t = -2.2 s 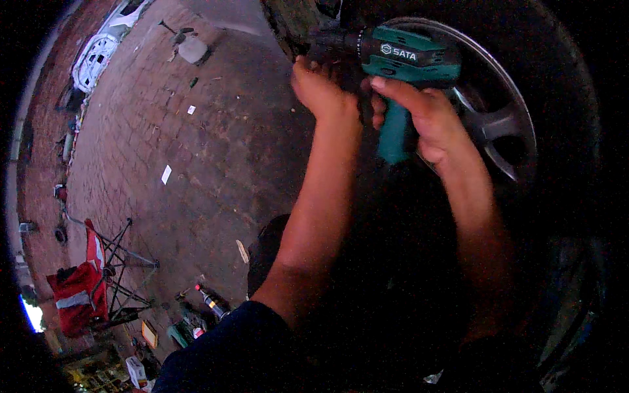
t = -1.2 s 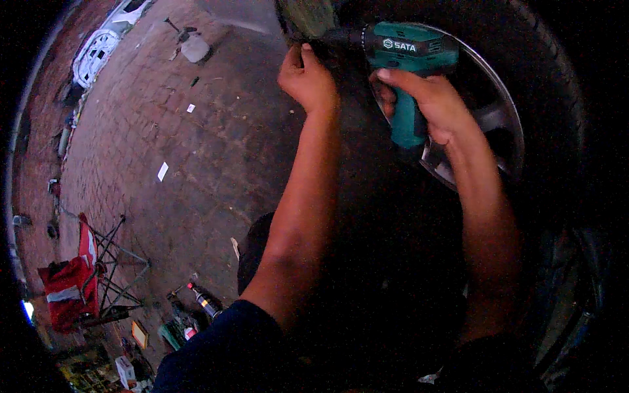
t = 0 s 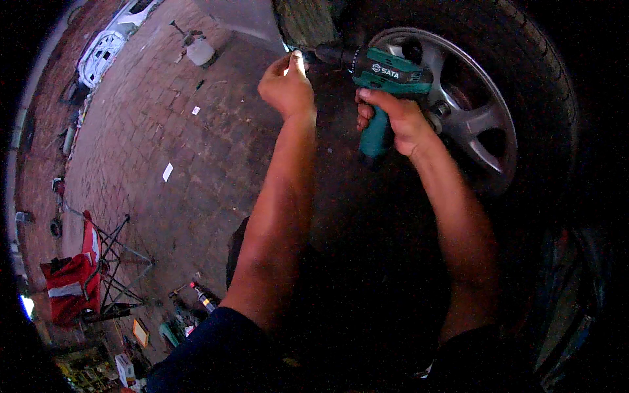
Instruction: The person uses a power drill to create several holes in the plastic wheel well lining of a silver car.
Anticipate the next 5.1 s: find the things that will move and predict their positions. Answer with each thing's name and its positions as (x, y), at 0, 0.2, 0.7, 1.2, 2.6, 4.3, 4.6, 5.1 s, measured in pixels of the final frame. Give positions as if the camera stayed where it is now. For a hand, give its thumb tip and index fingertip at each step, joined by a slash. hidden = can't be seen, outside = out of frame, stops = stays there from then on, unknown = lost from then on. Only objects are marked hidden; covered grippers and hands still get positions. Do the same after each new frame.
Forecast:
teal SATA cordless drill: (388, 78) (386, 76) (387, 75) (383, 74) (414, 225) (398, 154) (401, 155) (390, 132)
small metal screw: hidden hidden hidden hidden hidden hidden (331, 90) (324, 74)
left hand: (295, 55)/(293, 57) (291, 54)/(287, 61) (300, 53)/(286, 53) (300, 51)/(287, 55) (358, 182)/(356, 176) (334, 109)/(341, 97) (322, 98)/(326, 88) (312, 75)/(318, 77)
right hand: (363, 92)/(360, 99) (362, 91)/(360, 96) (362, 89)/(360, 96) (356, 89)/(354, 94) (401, 237)/(402, 235) (372, 162)/(370, 152) (374, 160)/(372, 152) (370, 143)/(371, 132)

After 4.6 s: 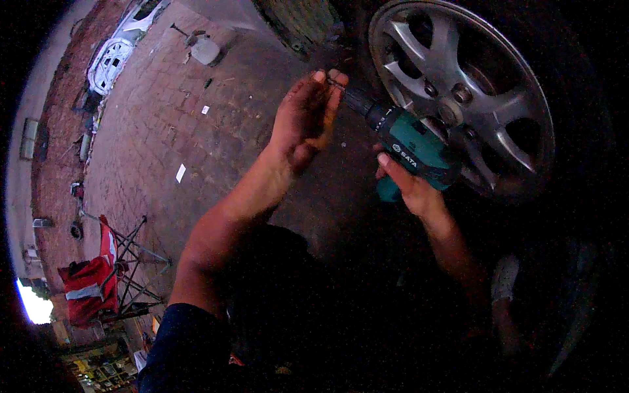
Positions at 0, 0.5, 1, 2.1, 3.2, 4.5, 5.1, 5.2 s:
teal SATA cordless drill: (413, 151) (398, 125) (408, 95) (402, 85) (398, 68) (396, 46) (395, 40) (393, 41)
small metal screw: (330, 81) (318, 64) (320, 58) (319, 49) hidden hidden (313, 43) (313, 43)
left hand: (321, 90)/(325, 79) (306, 66)/(314, 67) (313, 59)/(316, 57) (307, 52)/(311, 50) (293, 72)/(297, 66) (318, 48)/(295, 48) (316, 52)/(306, 56) (315, 53)/(306, 56)
right hand: (381, 158)/(380, 148) (375, 139)/(377, 126) (379, 112)/(378, 107) (374, 99)/(368, 102) (371, 85)/(372, 92) (373, 70)/(379, 79) stops

